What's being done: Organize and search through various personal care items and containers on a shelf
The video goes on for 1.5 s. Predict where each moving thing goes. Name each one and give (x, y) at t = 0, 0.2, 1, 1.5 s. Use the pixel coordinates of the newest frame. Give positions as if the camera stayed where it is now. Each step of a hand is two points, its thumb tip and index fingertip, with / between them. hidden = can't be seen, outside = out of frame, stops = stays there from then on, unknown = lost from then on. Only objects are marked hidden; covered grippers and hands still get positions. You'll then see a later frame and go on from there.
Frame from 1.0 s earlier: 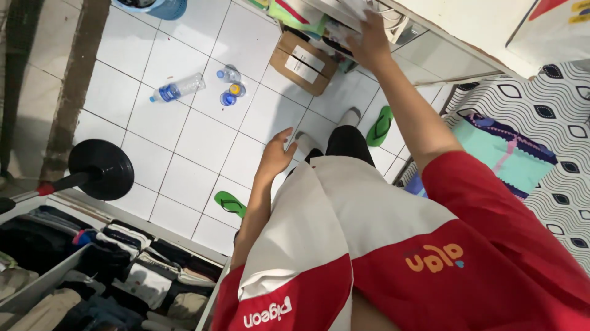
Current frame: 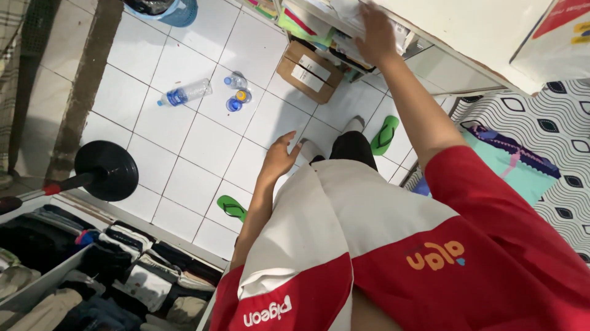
stack of white papers: (358, 16) (356, 14) (371, 18) (382, 21)
left hand: (299, 144)/(295, 131) (299, 143)/(293, 131) (329, 137)/(328, 123) (371, 151)/(374, 138)
right hand: (358, 37)/(360, 3) (355, 28)/(355, 10) (359, 148)/(370, 135) (390, 153)/(397, 140)

